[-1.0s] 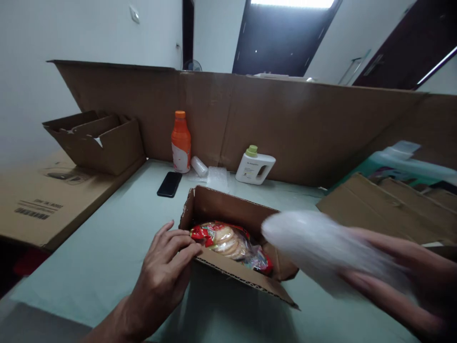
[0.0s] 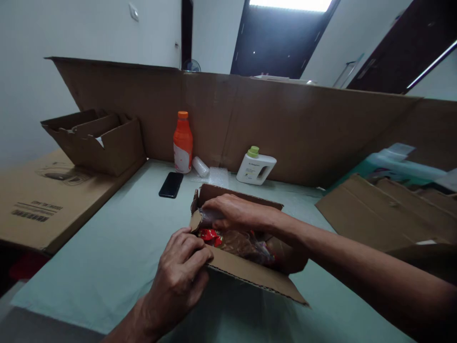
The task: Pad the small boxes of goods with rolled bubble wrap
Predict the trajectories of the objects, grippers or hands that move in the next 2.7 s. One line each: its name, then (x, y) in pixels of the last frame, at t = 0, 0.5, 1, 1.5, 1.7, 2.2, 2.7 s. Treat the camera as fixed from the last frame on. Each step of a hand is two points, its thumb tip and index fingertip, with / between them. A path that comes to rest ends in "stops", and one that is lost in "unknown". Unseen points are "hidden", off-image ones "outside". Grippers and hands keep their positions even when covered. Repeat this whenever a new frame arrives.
cardboard box with cracker bag: (243, 248) (243, 248) (238, 236) (224, 256) (220, 252) (234, 255) (236, 255)
small bubble wrap roll: (210, 217) (208, 218) (191, 251) stops
left hand: (199, 259)/(214, 259) (200, 254)/(214, 246) (205, 247)/(195, 213) (183, 324)/(169, 280) (175, 325)/(154, 279) (188, 287)/(175, 247) (206, 234)/(204, 227)
right hand: (210, 222)/(199, 214) (209, 221)/(199, 218) (262, 273)/(263, 255) (250, 273)/(250, 251) (246, 265)/(246, 244) (252, 287)/(250, 272) (264, 326)/(258, 292)

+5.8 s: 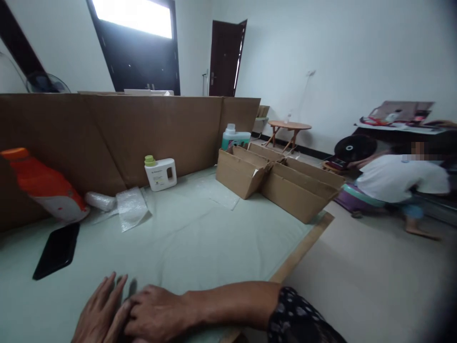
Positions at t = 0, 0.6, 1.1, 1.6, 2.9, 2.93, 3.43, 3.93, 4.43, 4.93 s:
cardboard box with tissue packs: (241, 171) (237, 174) (209, 196) (185, 238) (173, 221) (173, 221) (146, 229) (132, 224) stops
long bubble wrap strip: (101, 201) (101, 201) (101, 201) (101, 201) (77, 211) (63, 227) (105, 296) (72, 297) (85, 200) hidden
flat bubble wrap sheet: (220, 195) (220, 195) (220, 195) (220, 195) (220, 195) (220, 195) (220, 195) (218, 196) (206, 188) (179, 283)
right hand: outside/(131, 336) (246, 168)/(245, 168) (221, 176)/(219, 180) (216, 249)/(211, 228) (194, 227)/(196, 228) (194, 227)/(196, 228) (182, 224)/(178, 231) (212, 199)/(211, 196) (216, 198)/(216, 199) (202, 292)/(187, 293)

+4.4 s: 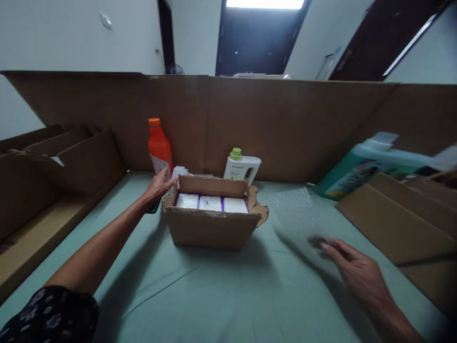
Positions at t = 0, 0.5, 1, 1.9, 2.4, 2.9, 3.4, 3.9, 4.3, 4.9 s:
cardboard box with tissue packs: (213, 216) (213, 216) (213, 216) (213, 216) (213, 216) (213, 216) (213, 216) (213, 216) (213, 216) (234, 218)
flat bubble wrap sheet: (303, 219) (235, 314) (229, 335) (219, 327) (230, 331) outside (220, 201) (218, 206) (216, 207) (233, 206)
left hand: (177, 176)/(171, 167) (164, 302)/(169, 279) (186, 325)/(197, 299) (189, 333)/(207, 317) (182, 299)/(183, 290) (188, 330)/(208, 324) (184, 198)/(192, 199) (191, 199)/(195, 198) unknown
right hand: (321, 243)/(316, 242) outside/(242, 335) (264, 330)/(252, 311) (230, 342)/(216, 322) (273, 327)/(272, 316) outside/(263, 342) (258, 194)/(244, 196) (248, 201)/(247, 205) (250, 199)/(239, 204) (251, 234)/(254, 224)

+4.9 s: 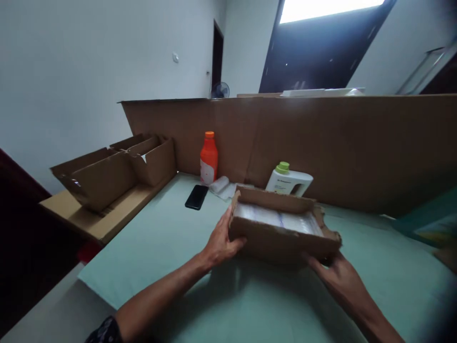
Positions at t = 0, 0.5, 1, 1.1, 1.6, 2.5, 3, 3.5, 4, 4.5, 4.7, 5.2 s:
cardboard box with tissue packs: (278, 231) (221, 247) (204, 222) (173, 210) (108, 185) (112, 189) stops
long bubble wrap strip: (220, 184) (220, 184) (220, 184) (220, 184) (220, 184) (220, 184) (220, 184) (222, 185) (231, 253) (263, 259) (271, 269) (258, 246)
left hand: (243, 242)/(232, 207) (183, 285)/(166, 239) (172, 269)/(155, 225) (151, 251)/(130, 221) (106, 213)/(85, 204) (193, 249)/(198, 238) (215, 208)/(218, 197) (221, 188)/(217, 175) (222, 246)/(228, 233) (236, 248)/(237, 223) (227, 246)/(232, 229) (207, 227)/(208, 230)
right hand: (297, 250)/(301, 243) (260, 268)/(259, 246) (216, 237)/(221, 228) (189, 218)/(194, 202) (185, 242)/(185, 223) (194, 279)/(187, 265) (268, 261)/(260, 254) (266, 263)/(259, 256) (259, 254)/(247, 235) (283, 252)/(276, 246) (303, 261)/(296, 255) (309, 254)/(307, 249)

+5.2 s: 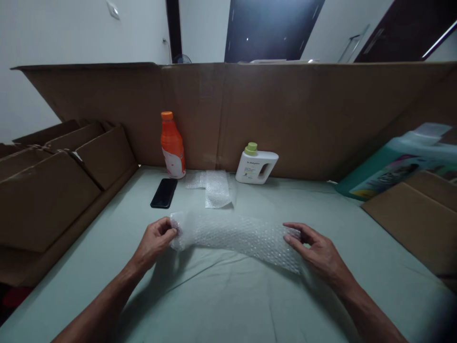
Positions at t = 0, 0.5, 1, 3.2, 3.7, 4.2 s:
long bubble wrap strip: (234, 235) (222, 237) (207, 239) (189, 188) stops
curled bubble wrap sheet: (218, 190) (218, 190) (216, 214) (216, 189) stops
cardboard box with red packets: hidden hidden hidden outside (276, 286) (266, 276)
left hand: (177, 229)/(179, 231) (175, 225)/(165, 209) (170, 228)/(165, 211) unknown
right hand: (282, 235)/(280, 228) (245, 214)/(241, 202) (240, 221)/(232, 221) outside outside (326, 310)/(303, 268)

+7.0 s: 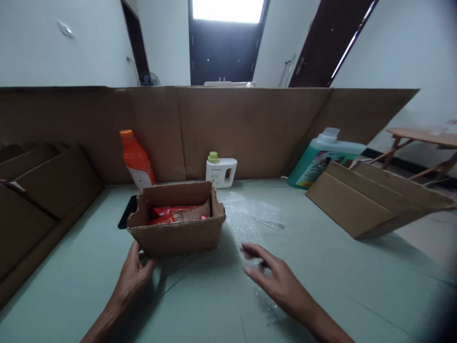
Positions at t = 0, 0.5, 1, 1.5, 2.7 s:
long bubble wrap strip: (250, 250) (249, 250) (256, 260) (242, 323) (228, 306)
cardboard box with red packets: (179, 222) (189, 202) stops
left hand: (156, 252)/(151, 239) (171, 226)/(166, 215) (163, 312)/(170, 289) outside/(215, 323) (212, 336)/(218, 309)
right hand: (247, 263)/(241, 245) (216, 225)/(213, 210) (302, 310)/(274, 288) outside outside

